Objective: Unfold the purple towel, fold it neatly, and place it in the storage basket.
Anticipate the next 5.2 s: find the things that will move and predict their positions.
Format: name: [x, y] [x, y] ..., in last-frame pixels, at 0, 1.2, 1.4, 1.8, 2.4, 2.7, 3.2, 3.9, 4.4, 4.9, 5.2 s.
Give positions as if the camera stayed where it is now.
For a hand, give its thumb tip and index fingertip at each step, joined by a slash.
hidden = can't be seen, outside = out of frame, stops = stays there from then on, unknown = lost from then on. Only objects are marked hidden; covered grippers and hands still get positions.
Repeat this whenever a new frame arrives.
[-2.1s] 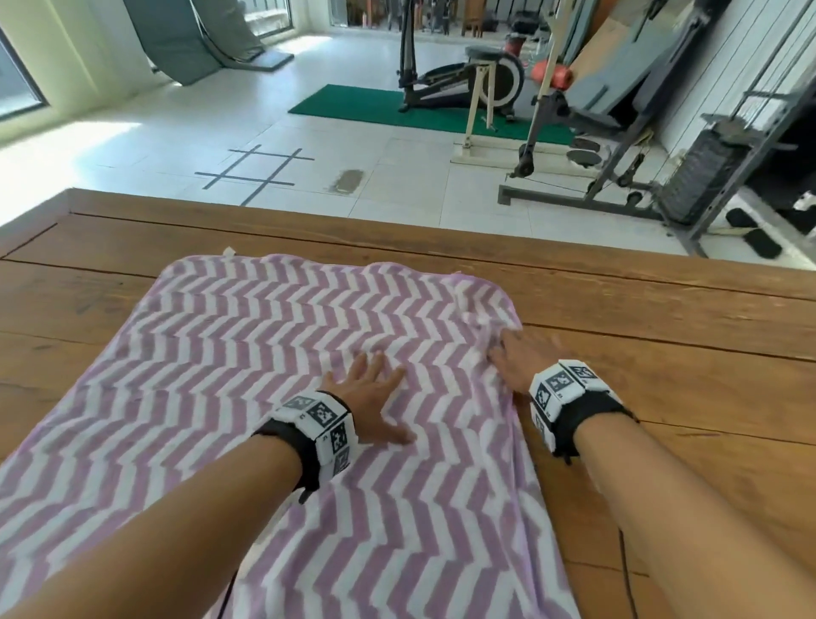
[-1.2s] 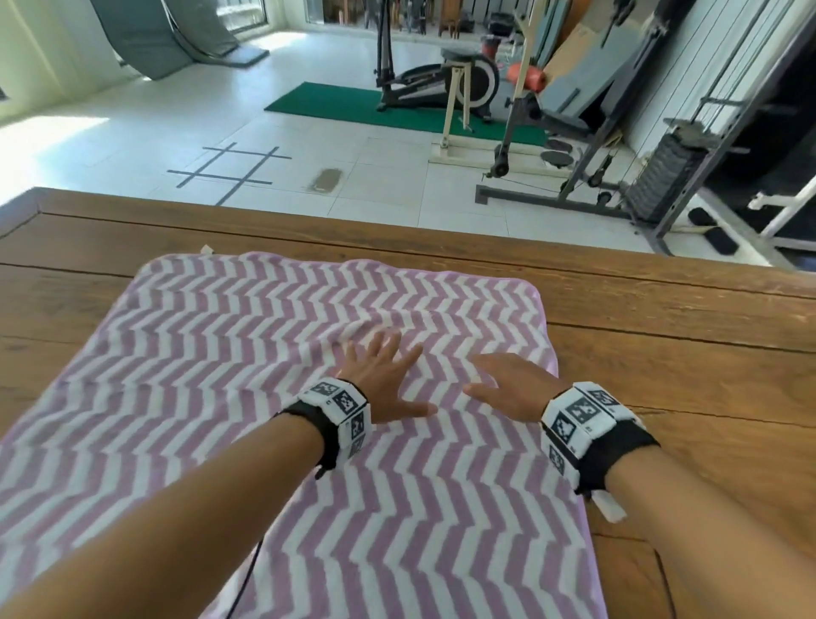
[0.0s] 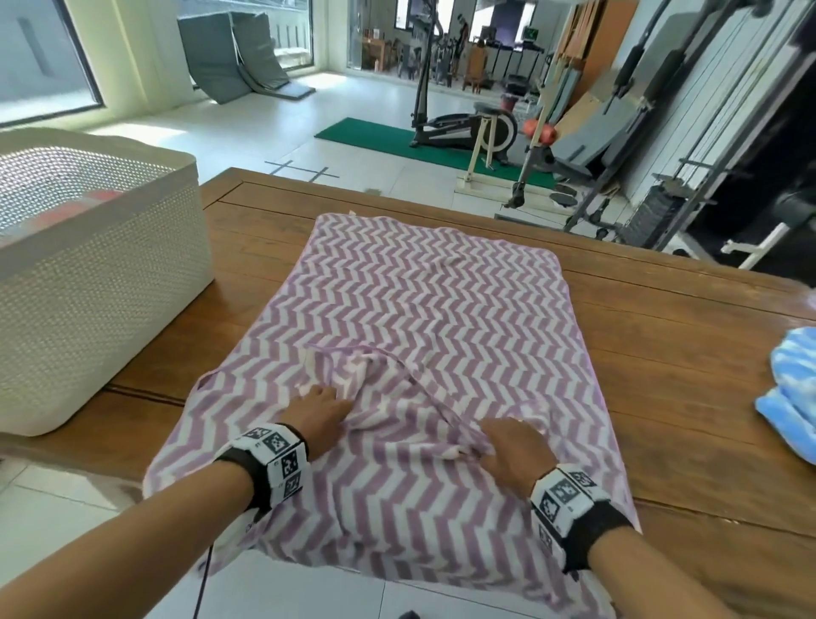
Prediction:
purple and white chevron towel: [408, 383] [412, 403] [411, 408] [415, 452] [446, 464] [444, 470] [431, 459] [437, 417] [406, 353] [432, 295] [432, 279]
left hand: [342, 423]/[343, 411] [336, 529]/[346, 445] [328, 498]/[346, 472] [291, 547]/[308, 533] [254, 311]/[250, 241] [252, 267]/[240, 260] [269, 216]/[268, 212] [425, 349]/[418, 325] [346, 192]/[341, 202] [382, 170]/[369, 136] [345, 195]/[356, 153]
right hand: [472, 447]/[479, 436] [461, 559]/[470, 491] [483, 541]/[471, 516] [477, 600]/[471, 566] [668, 353]/[679, 364] [694, 424]/[691, 418] [629, 370]/[642, 388] [541, 242]/[550, 243] [589, 196]/[587, 202] [570, 173]/[574, 167] [554, 194]/[558, 194]

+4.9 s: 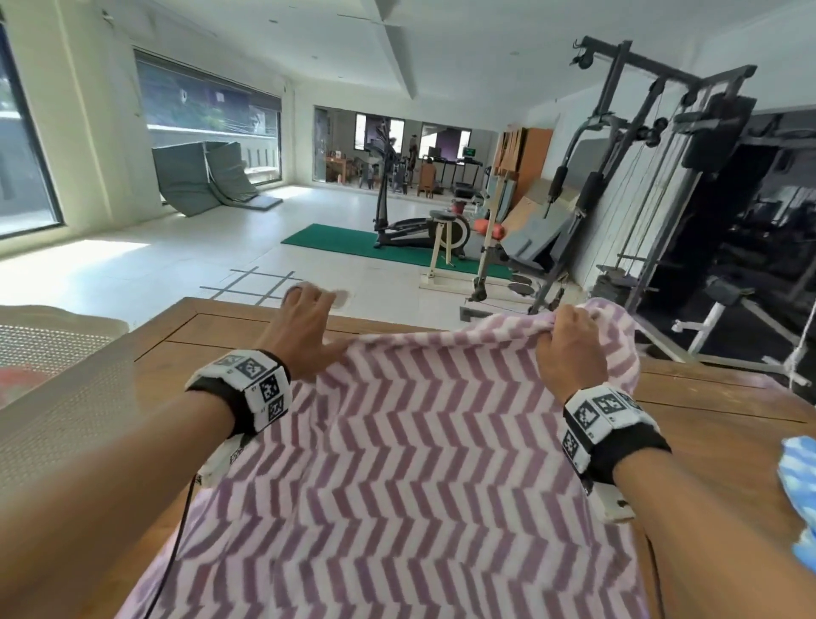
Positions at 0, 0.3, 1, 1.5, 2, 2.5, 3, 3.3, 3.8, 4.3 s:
purple and white chevron towel: [414, 479] [413, 426] [393, 440] [398, 440] [404, 453] [412, 451] [431, 459] [434, 463] stops
left hand: [346, 337]/[331, 299] [307, 344]/[318, 300] [293, 387]/[290, 355] [282, 377]/[282, 369] [306, 381]/[295, 376] [455, 431]/[457, 411] [458, 444]/[459, 417] [462, 448]/[458, 420] [463, 449]/[457, 421] [454, 413]/[452, 422]
right hand: [553, 331]/[556, 324] [532, 331]/[535, 330] [504, 378]/[505, 379] [502, 388]/[505, 394] [503, 399]/[503, 390] [532, 408]/[532, 408] [542, 403]/[544, 408] [539, 413]/[548, 411] [547, 404]/[556, 406] [566, 411]/[561, 409]

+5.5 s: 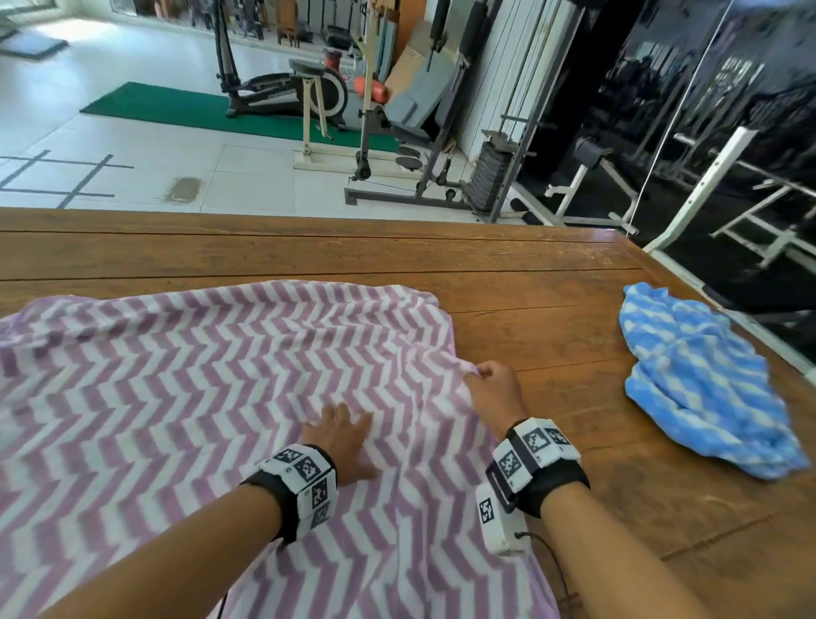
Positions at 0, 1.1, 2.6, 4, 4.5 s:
purple and white chevron towel: [268, 440] [227, 529] outside outside outside
left hand: [378, 470]/[367, 412] [399, 615]/[376, 616] outside outside outside
right hand: [466, 371]/[467, 383] [519, 480]/[530, 514] outside outside outside

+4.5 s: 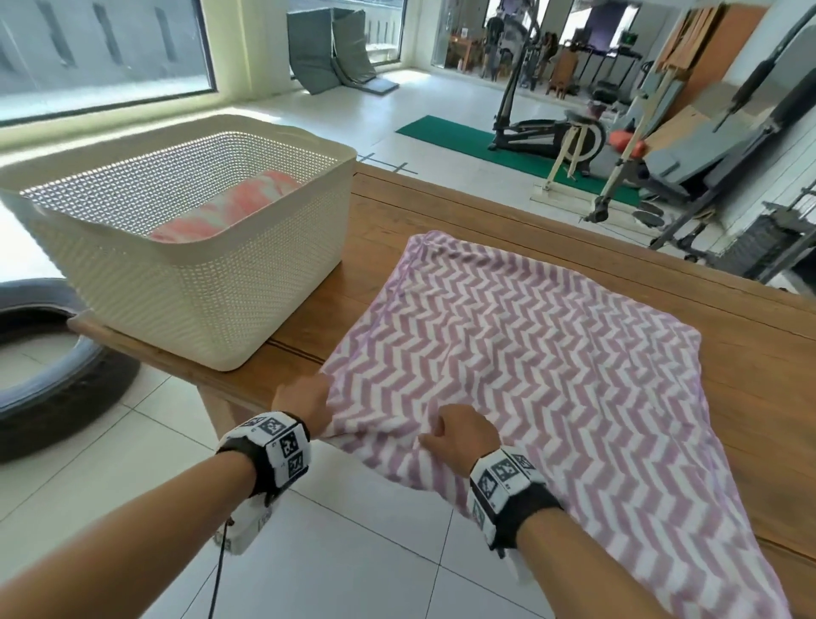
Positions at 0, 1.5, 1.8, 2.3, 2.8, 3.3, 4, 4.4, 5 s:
purple and white chevron towel: [535, 389] [488, 350] [474, 312] [465, 298] [467, 287] [474, 294] [476, 296] [470, 318] [476, 347]
left hand: [329, 397]/[324, 392] [377, 304]/[367, 302] [408, 256]/[402, 252] [410, 245]/[410, 242] [404, 236]/[404, 238] [404, 259]/[398, 252] [397, 284]/[382, 273] [364, 305]/[361, 282] [320, 367]/[322, 357]
right hand: [426, 430]/[444, 438] [443, 290]/[448, 301] [447, 237]/[443, 243] [434, 234]/[433, 234] [423, 226]/[426, 229] [424, 237]/[424, 238] [406, 260]/[406, 242] [389, 290]/[395, 300] [365, 333]/[371, 331]

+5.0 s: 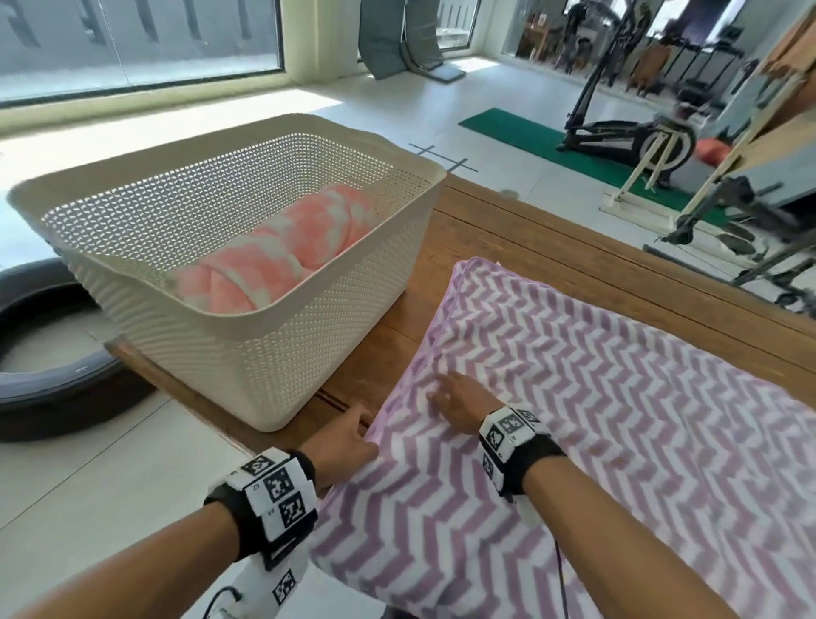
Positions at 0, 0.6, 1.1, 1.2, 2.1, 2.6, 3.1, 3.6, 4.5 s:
purple and white chevron towel: [580, 447] [597, 491] [625, 540] [629, 566] outside outside [673, 494] [638, 464] [653, 496]
left hand: [379, 446]/[381, 428] [343, 533]/[335, 536] [318, 562]/[311, 558] [306, 568]/[305, 562] [318, 553]/[338, 481] [478, 455]/[498, 431] [634, 424]/[640, 370] [595, 501]/[571, 421] [624, 582]/[617, 507]
right hand: [432, 395]/[436, 387] [408, 466]/[425, 422] outside/[425, 594] outside outside/[408, 567] [496, 492]/[484, 498] [690, 412]/[694, 438] [625, 466]/[638, 447] outside

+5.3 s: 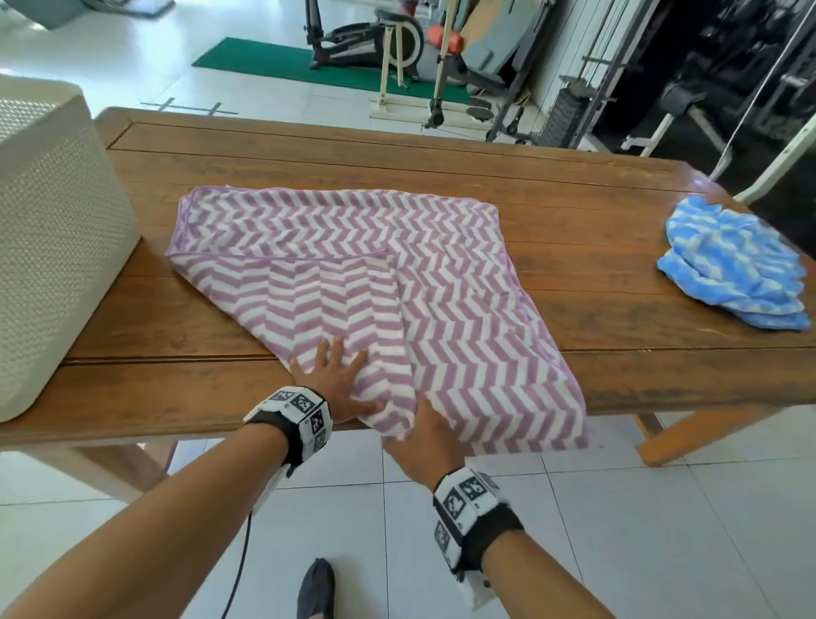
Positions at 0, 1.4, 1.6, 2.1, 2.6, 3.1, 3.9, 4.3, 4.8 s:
purple and white chevron towel: [383, 300] [395, 303] [391, 296] [373, 287] [366, 294] [366, 292] [394, 270] [353, 268] [346, 297]
left hand: [385, 403]/[368, 346] [386, 383]/[365, 346] [395, 318]/[378, 300] [409, 308]/[396, 259] [438, 273]/[412, 242] [439, 282]/[412, 243] [389, 245]/[379, 248] [342, 198]/[360, 228] [300, 309]/[297, 308]
right hand: [395, 434]/[408, 402] [467, 393]/[468, 404] [483, 322]/[482, 330] [478, 273]/[474, 250] [483, 212]/[483, 205] [471, 185]/[479, 194] [430, 170]/[436, 175] [341, 230]/[349, 226] [329, 293]/[321, 290]

